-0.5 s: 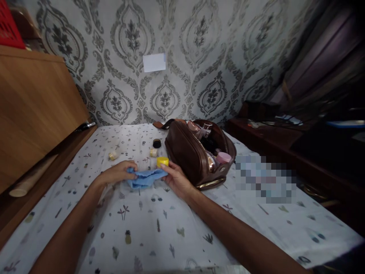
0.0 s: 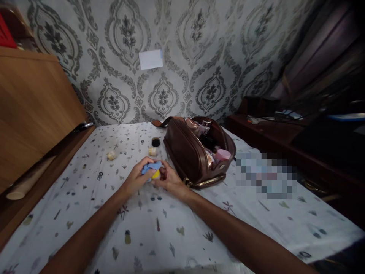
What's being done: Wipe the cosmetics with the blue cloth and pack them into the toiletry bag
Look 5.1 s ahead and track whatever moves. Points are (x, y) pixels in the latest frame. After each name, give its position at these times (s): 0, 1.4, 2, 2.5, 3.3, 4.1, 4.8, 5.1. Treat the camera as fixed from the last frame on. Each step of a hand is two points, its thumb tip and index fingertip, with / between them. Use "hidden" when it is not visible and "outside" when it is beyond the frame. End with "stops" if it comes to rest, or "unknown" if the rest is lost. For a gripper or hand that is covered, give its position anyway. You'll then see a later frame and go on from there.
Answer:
blue cloth: (150, 168) (142, 183) (142, 180) (145, 176) (144, 175) (145, 165) (146, 168) (147, 172)
jar with bright yellow lid: (156, 175) (149, 179) (152, 171) (155, 173) (153, 172) (151, 176) (154, 173) (156, 170)
left hand: (154, 168)/(155, 165) (149, 158)/(146, 172) (147, 159)/(152, 163) (154, 167)/(153, 162) (151, 164)/(151, 161) (150, 160)/(150, 166) (145, 158)/(150, 159) (154, 168)/(152, 159)
right hand: (150, 182)/(153, 163) (146, 187)/(150, 175) (150, 175)/(154, 171) (159, 163)/(158, 170) (154, 168)/(155, 170) (146, 185)/(150, 163) (150, 179)/(154, 166) (157, 170)/(157, 168)

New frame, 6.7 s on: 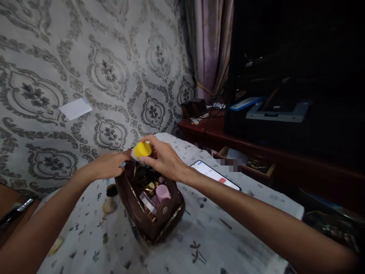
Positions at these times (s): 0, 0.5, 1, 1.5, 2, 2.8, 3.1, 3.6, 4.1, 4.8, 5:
blue cloth: (121, 165) (115, 170) (108, 174) (107, 177) (109, 174) (112, 169) (99, 188) (100, 202) (92, 220) (90, 236) (81, 230)
jar with bright yellow lid: (141, 151) (137, 153) (136, 159) (138, 174) (137, 168) stops
jar with black lid: (112, 191) (112, 191) (112, 191) (112, 191) (112, 191) (112, 191) (112, 191) (112, 197) (107, 213) (112, 229) (112, 232)
small cream-colored jar: (108, 205) (108, 205) (108, 205) (108, 205) (108, 205) (108, 205) (108, 205) (108, 205) (92, 248) outside outside
right hand: (139, 157)/(139, 145) (135, 158)/(133, 147) (135, 166)/(131, 156) (137, 180)/(137, 172) (137, 169)/(135, 163) (137, 166)/(137, 163) (128, 171)/(133, 177) outside/(94, 259) (110, 242)/(104, 216) (107, 245)/(104, 226) (108, 248)/(104, 234)

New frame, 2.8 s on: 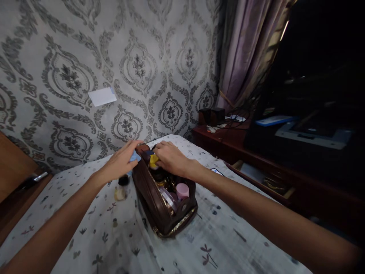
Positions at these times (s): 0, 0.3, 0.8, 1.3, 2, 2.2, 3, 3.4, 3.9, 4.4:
blue cloth: (134, 159) (114, 175) (113, 188) (106, 203) (105, 217) (96, 209) (108, 231) (106, 234) (104, 242) (98, 241)
jar with black lid: (124, 180) (124, 180) (123, 186) (117, 200) (121, 217) (120, 219) (121, 227) (121, 224) (119, 227) (116, 228)
small cream-colored jar: (120, 193) (120, 193) (120, 193) (104, 228) (87, 234) stops
left hand: (134, 159)/(143, 143) (116, 171)/(121, 161) (121, 188)/(120, 186) (114, 196)/(117, 195) (111, 208)/(115, 206) (101, 206)/(104, 203) (112, 225)/(118, 209) (114, 236)/(115, 216) (113, 233)/(114, 230) (105, 234)/(112, 225)
right hand: (157, 160)/(156, 158) (153, 163)/(156, 170) (112, 254)/(110, 238) (121, 226)/(118, 202) (117, 229)/(116, 211) (118, 232)/(116, 219) (113, 246)/(113, 229) (113, 242)/(112, 224) (115, 245)/(115, 220) (102, 251)/(113, 231)

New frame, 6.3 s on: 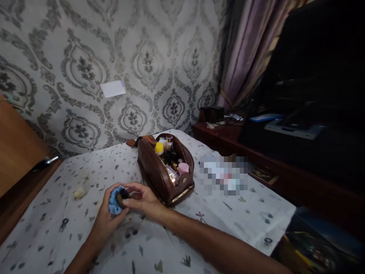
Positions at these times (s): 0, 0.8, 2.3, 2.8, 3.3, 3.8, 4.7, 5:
blue cloth: (115, 201) (166, 189) (161, 186) (91, 192) (103, 206) (116, 207) stops
jar with black lid: (123, 198) (183, 145) hidden hidden hidden hidden hidden hidden
small cream-colored jar: (102, 205) (102, 205) (102, 205) (102, 205) (112, 203) (123, 201) (124, 200) (130, 195)
left hand: (127, 203)/(120, 186) (158, 192)/(180, 173) (152, 197)/(176, 177) (103, 191)/(92, 177) (108, 206)/(109, 196) (122, 207)/(122, 194) (121, 206)/(120, 196) (119, 206)/(118, 191)
right hand: (121, 204)/(121, 189) (182, 153)/(181, 138) (166, 150)/(171, 157) (139, 236)/(146, 232) (110, 226)/(111, 209) (127, 198)/(122, 203) (120, 207)/(124, 194) (125, 197)/(127, 192)

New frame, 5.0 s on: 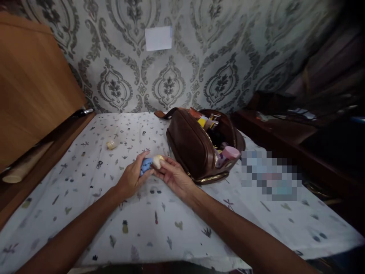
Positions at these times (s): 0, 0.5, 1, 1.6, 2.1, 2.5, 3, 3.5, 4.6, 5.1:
blue cloth: (146, 165) (141, 161) (150, 170) (145, 171) (143, 171) (139, 172) (144, 168) (149, 174) (146, 173) (144, 175)
small cream-colored jar: (158, 161) (156, 162) (158, 165) (155, 163) (152, 167) (149, 172) (154, 161) (156, 161) (156, 162) (154, 165)
left hand: (152, 167)/(149, 154) (140, 157)/(144, 155) (152, 169)/(159, 159) (151, 168)/(150, 160) (149, 163)/(146, 163) (146, 163)/(142, 159) (152, 166)/(150, 152) (149, 163)/(156, 153) (152, 168)/(153, 155) (150, 163)/(151, 160)
right hand: (160, 161)/(159, 157) (156, 164)/(158, 159) (158, 161)/(156, 162) (154, 168)/(154, 159) (151, 174)/(151, 161) (148, 179)/(148, 166) (152, 169)/(153, 158) (152, 169)/(156, 162) (156, 162)/(153, 163) (151, 173)/(151, 159)

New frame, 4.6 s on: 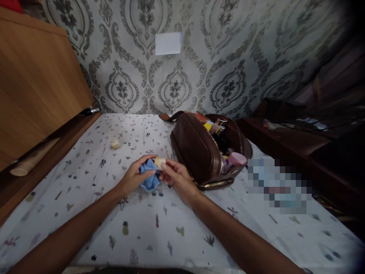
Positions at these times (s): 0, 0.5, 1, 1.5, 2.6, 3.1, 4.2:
blue cloth: (149, 174) (147, 176) (143, 177) (147, 176) (145, 179) (147, 174) (150, 174)
small cream-colored jar: (160, 164) (157, 166) (152, 173) (158, 164) (159, 169) (158, 164) (157, 167)
left hand: (156, 169)/(157, 157) (154, 164)/(155, 161) (152, 165)/(148, 163) (154, 161)/(156, 159) (158, 173)/(158, 163) (158, 171)/(152, 152) (158, 173)/(156, 155)
right hand: (160, 164)/(157, 164) (155, 174)/(155, 160) (152, 181)/(150, 166) (157, 170)/(158, 161) (163, 160)/(156, 174) (163, 163)/(162, 161) (158, 170)/(160, 162)

